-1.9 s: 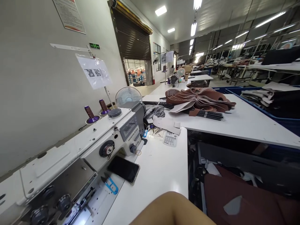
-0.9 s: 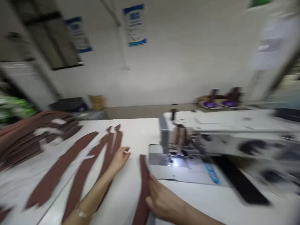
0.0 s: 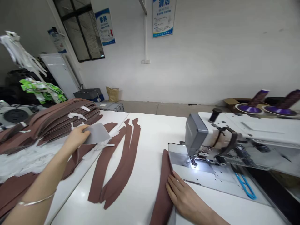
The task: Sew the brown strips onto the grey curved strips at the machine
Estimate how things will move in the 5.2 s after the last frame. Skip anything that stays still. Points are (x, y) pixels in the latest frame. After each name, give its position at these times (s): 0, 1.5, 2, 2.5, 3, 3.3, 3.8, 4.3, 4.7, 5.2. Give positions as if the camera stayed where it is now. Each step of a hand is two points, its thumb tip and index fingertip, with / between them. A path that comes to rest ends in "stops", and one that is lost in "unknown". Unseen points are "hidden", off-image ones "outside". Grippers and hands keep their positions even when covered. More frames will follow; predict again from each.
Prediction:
brown notched strip: (163, 200) (186, 216) (186, 216) (187, 215) (192, 215) (192, 216) (192, 216) (195, 221) (194, 217) (188, 206)
grey curved strip with brown reverse: (96, 134) (157, 165) (157, 164) (163, 168) (168, 165) (167, 165) (166, 165) (169, 166) (174, 172) (189, 195)
left hand: (85, 132)/(88, 129) (183, 172)/(186, 168) (177, 173)/(181, 168) (183, 171)/(187, 165) (187, 168)/(190, 162) (187, 169)/(190, 163) (187, 168)/(190, 162) (185, 168)/(188, 168) (191, 171)/(191, 173) (192, 169)/(192, 175)
right hand: (172, 191)/(164, 185) (193, 194)/(191, 191) (193, 194)/(190, 189) (195, 190)/(192, 189) (199, 187)/(196, 186) (199, 186)/(196, 185) (198, 186)/(196, 185) (200, 188)/(200, 191) (199, 187)/(196, 184) (199, 186)/(197, 187)

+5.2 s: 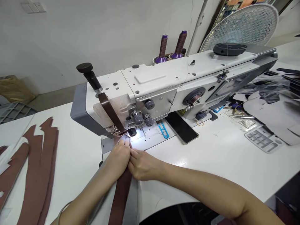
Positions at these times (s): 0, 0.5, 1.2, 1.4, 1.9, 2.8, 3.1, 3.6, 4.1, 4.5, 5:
brown notched strip: (121, 195) (119, 195) (119, 191) (119, 190) (122, 188) (124, 186) (126, 184) (127, 184) (136, 187) (136, 189) (130, 184)
grey curved strip with brown reverse: (101, 206) (100, 207) (99, 208) (100, 209) (105, 206) (110, 197) (114, 193) (116, 187) (118, 146) (118, 144) (119, 143)
left hand: (124, 149)/(128, 152) (121, 154)/(126, 146) (124, 153)/(127, 145) (124, 152)/(127, 144) (124, 154)/(128, 147) (124, 157)/(129, 146) (124, 157)/(129, 146) (123, 156)/(129, 144) (122, 160)/(129, 146) (121, 160)/(129, 147) (122, 158)/(128, 146)
right hand: (129, 164)/(130, 163) (129, 166)/(131, 164) (129, 165)/(127, 159) (129, 164)/(127, 159) (130, 164)/(126, 159) (130, 165)/(125, 160) (130, 164)/(126, 160) (130, 163)/(128, 161) (129, 162)/(131, 163) (130, 163)/(131, 163) (129, 163)/(129, 160)

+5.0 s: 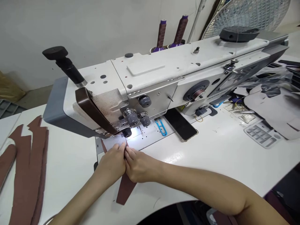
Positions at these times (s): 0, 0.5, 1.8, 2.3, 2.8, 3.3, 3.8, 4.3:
brown notched strip: (127, 185) (123, 178) (120, 157) (119, 157) (118, 151) (118, 146) (117, 142) (117, 139)
grey curved strip with brown reverse: (115, 142) (117, 143) (121, 143) (124, 142) (121, 142) (119, 141) (115, 152) (120, 147)
left hand: (118, 158)/(124, 144) (116, 157)/(122, 157) (117, 147)/(123, 141) (118, 144)/(123, 140) (115, 142)/(119, 143) (113, 139)/(117, 143) (111, 139)/(118, 137) (111, 138)/(118, 136)
right hand: (126, 163)/(125, 160) (125, 163)/(125, 159) (127, 164)/(124, 158) (126, 160)/(121, 154) (124, 158)/(118, 150) (125, 158)/(119, 150) (121, 160)/(120, 152) (127, 146)/(130, 145)

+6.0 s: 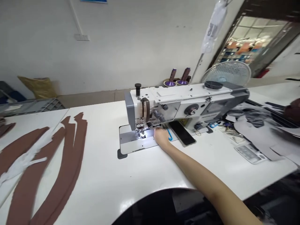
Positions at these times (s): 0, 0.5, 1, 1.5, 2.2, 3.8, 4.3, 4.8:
brown notched strip: (71, 169) (71, 169) (71, 169) (68, 162) (111, 166) hidden hidden (129, 179)
grey curved strip with brown reverse: (16, 149) (16, 149) (16, 149) (16, 149) (16, 149) (110, 165) (113, 150) (111, 186)
right hand: (155, 133)/(157, 132) (155, 133)/(157, 132) (152, 133)/(153, 133) (153, 131)/(154, 129) (117, 163)/(108, 162) unknown

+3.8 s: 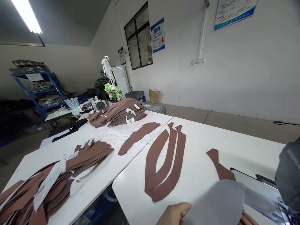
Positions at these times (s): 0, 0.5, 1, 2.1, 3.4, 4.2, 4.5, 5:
grey curved strip with brown reverse: (218, 206) (219, 189) outside outside outside outside outside outside
left hand: outside/(189, 206) outside/(230, 207) (234, 222)/(243, 214) outside/(288, 221) outside outside outside outside

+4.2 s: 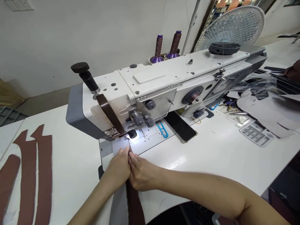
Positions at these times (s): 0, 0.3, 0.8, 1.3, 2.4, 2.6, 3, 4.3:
brown notched strip: (134, 200) (133, 196) (131, 194) (127, 191) (128, 151) (129, 149) (128, 148) hidden
grey curved strip with brown reverse: (120, 203) (120, 200) (120, 197) (117, 193) (114, 183) (115, 181) (123, 141) (125, 142)
left hand: (123, 160)/(127, 147) (123, 158)/(128, 146) (124, 157)/(128, 146) (124, 155)/(129, 147) (124, 150)/(128, 147) stops
right hand: (130, 172)/(127, 164) (130, 171)/(126, 164) (129, 170)/(127, 163) (129, 169)/(127, 162) (121, 173)/(121, 165) (120, 173)/(122, 164) (124, 164)/(123, 159) (133, 161)/(129, 153)

